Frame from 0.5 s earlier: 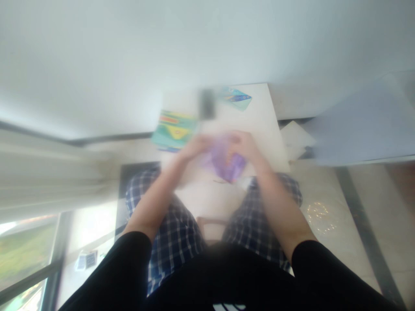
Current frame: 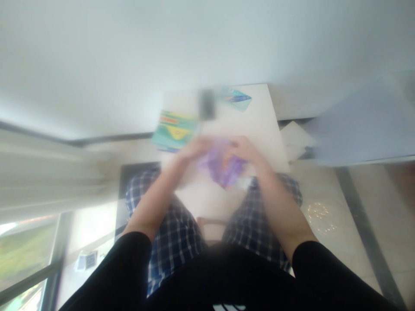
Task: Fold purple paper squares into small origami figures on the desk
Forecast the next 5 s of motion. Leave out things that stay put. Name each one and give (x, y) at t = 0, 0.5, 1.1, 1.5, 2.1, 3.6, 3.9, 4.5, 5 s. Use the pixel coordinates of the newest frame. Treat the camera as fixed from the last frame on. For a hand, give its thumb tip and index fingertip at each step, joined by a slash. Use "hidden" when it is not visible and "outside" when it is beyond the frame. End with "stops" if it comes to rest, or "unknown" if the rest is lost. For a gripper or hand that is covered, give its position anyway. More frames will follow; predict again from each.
purple patterned origami paper: (224, 162) (222, 162) (226, 168) (225, 168) (223, 168) (223, 136) (224, 134) stops
left hand: (215, 146)/(218, 145) (215, 145)/(217, 145) (219, 150)/(223, 146) (219, 147)/(222, 146) (217, 143)/(222, 143) (219, 140)/(219, 131) (214, 136)/(210, 125) (211, 137)/(216, 133) (211, 141)/(217, 140)
right hand: (224, 147)/(226, 151) (224, 148)/(223, 152) (221, 150)/(218, 152) (221, 149)/(218, 152) (220, 148)/(218, 152) (223, 139)/(219, 139) (223, 139)/(220, 138) (224, 139)/(217, 135) (224, 141)/(216, 136)

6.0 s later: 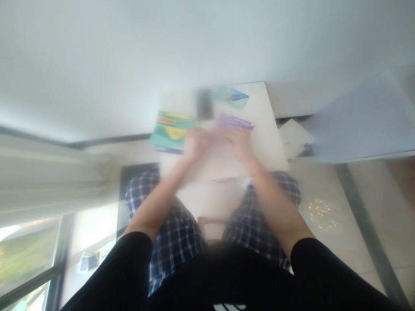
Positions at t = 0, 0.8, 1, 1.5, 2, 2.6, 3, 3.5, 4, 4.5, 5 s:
purple patterned origami paper: (228, 128) (227, 129) (227, 128) (226, 126) (219, 117) (219, 117) (220, 118) (220, 116) (218, 116) (216, 118) (216, 120)
left hand: (209, 140)/(209, 142) (212, 143)/(214, 141) (213, 142)/(215, 141) (212, 141)/(214, 140) (204, 137)/(207, 134) (213, 137)/(214, 131) (214, 137)/(216, 134) (212, 138)/(213, 132) (214, 136)/(212, 132) (212, 138)/(212, 135) (209, 135)/(211, 130)
right hand: (224, 138)/(217, 134) (223, 139)/(219, 136) (224, 138)/(217, 136) (224, 139)/(219, 136) (228, 132)/(225, 131) (224, 135)/(219, 134) (222, 135)/(219, 134) (222, 136)/(217, 135) (222, 136)/(217, 132) (219, 139)/(216, 131) (220, 134)/(223, 131)

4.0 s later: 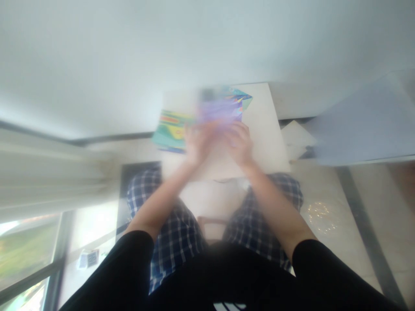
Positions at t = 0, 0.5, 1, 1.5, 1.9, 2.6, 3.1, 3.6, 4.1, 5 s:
purple patterned origami paper: (220, 116) (219, 118) (219, 120) (222, 118) (225, 124) (225, 129) (225, 127) (236, 111) (225, 129) (223, 138)
left hand: (216, 136)/(214, 132) (213, 138)/(214, 135) (211, 135)/(213, 130) (210, 137)/(213, 130) (209, 133)/(211, 131) (207, 135)/(210, 128) (201, 132)/(205, 131) (207, 126)/(201, 112) (212, 137)/(206, 121) (209, 133)/(205, 124)
right hand: (224, 136)/(219, 133) (221, 139)/(218, 131) (222, 134)/(225, 131) (229, 136)/(231, 132) (227, 138)/(226, 133) (228, 131)/(229, 129) (230, 132)/(230, 131) (237, 126)/(238, 128) (231, 132)/(233, 125) (228, 138)/(229, 138)

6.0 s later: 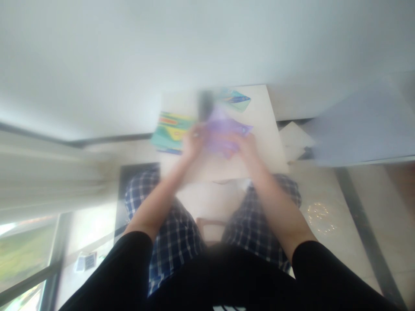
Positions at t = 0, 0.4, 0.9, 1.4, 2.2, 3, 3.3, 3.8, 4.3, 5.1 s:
purple patterned origami paper: (224, 132) (224, 139) (224, 143) (228, 153) (219, 163) (218, 165) (219, 165) (224, 153) (223, 152) (222, 139)
left hand: (207, 133)/(205, 128) (208, 134)/(209, 127) (209, 136)/(210, 131) (213, 143)/(214, 138) (211, 148)/(213, 148) (215, 152)/(217, 152) (219, 155)/(222, 154) (214, 146)/(213, 145) (210, 144)/(214, 142) (210, 136)/(211, 133)
right hand: (230, 133)/(230, 131) (240, 123)/(242, 116) (227, 140)/(231, 121) (230, 139)/(227, 136) (229, 152)/(224, 146) (223, 154)/(220, 153) (223, 154)/(221, 153) (224, 144)/(221, 136) (226, 143)/(222, 133) (231, 132)/(226, 140)

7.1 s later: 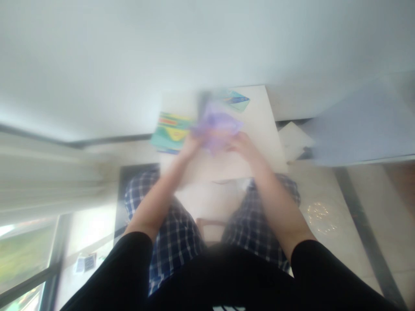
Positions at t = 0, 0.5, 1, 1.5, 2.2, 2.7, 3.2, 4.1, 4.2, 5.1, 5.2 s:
purple patterned origami paper: (217, 128) (216, 127) (213, 128) (211, 127) (208, 126) (209, 119) (211, 117) (218, 115) stops
left hand: (209, 134)/(207, 130) (208, 133)/(208, 130) (207, 134)/(206, 129) (203, 134)/(201, 128) (198, 129)/(195, 124) (201, 126)/(201, 125) (207, 133)/(201, 127) unknown
right hand: (222, 138)/(219, 135) (226, 132)/(230, 122) (228, 137)/(227, 129) (228, 138)/(228, 133) (229, 136)/(226, 130) (228, 133)/(228, 131) (229, 133)/(229, 129) (230, 131)/(227, 131) (231, 130)/(228, 130) unknown

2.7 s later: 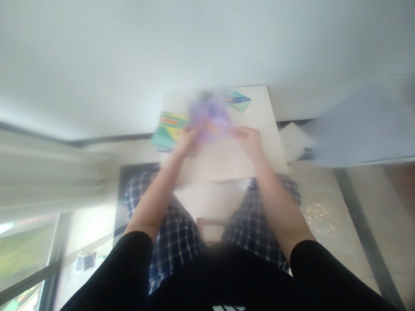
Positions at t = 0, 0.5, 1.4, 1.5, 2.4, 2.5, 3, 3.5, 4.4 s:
purple patterned origami paper: (210, 118) (211, 116) (219, 115) (220, 115) (217, 116) (219, 117) (223, 123) (218, 116) (222, 113)
left hand: (202, 126)/(202, 125) (208, 132)/(202, 127) unknown

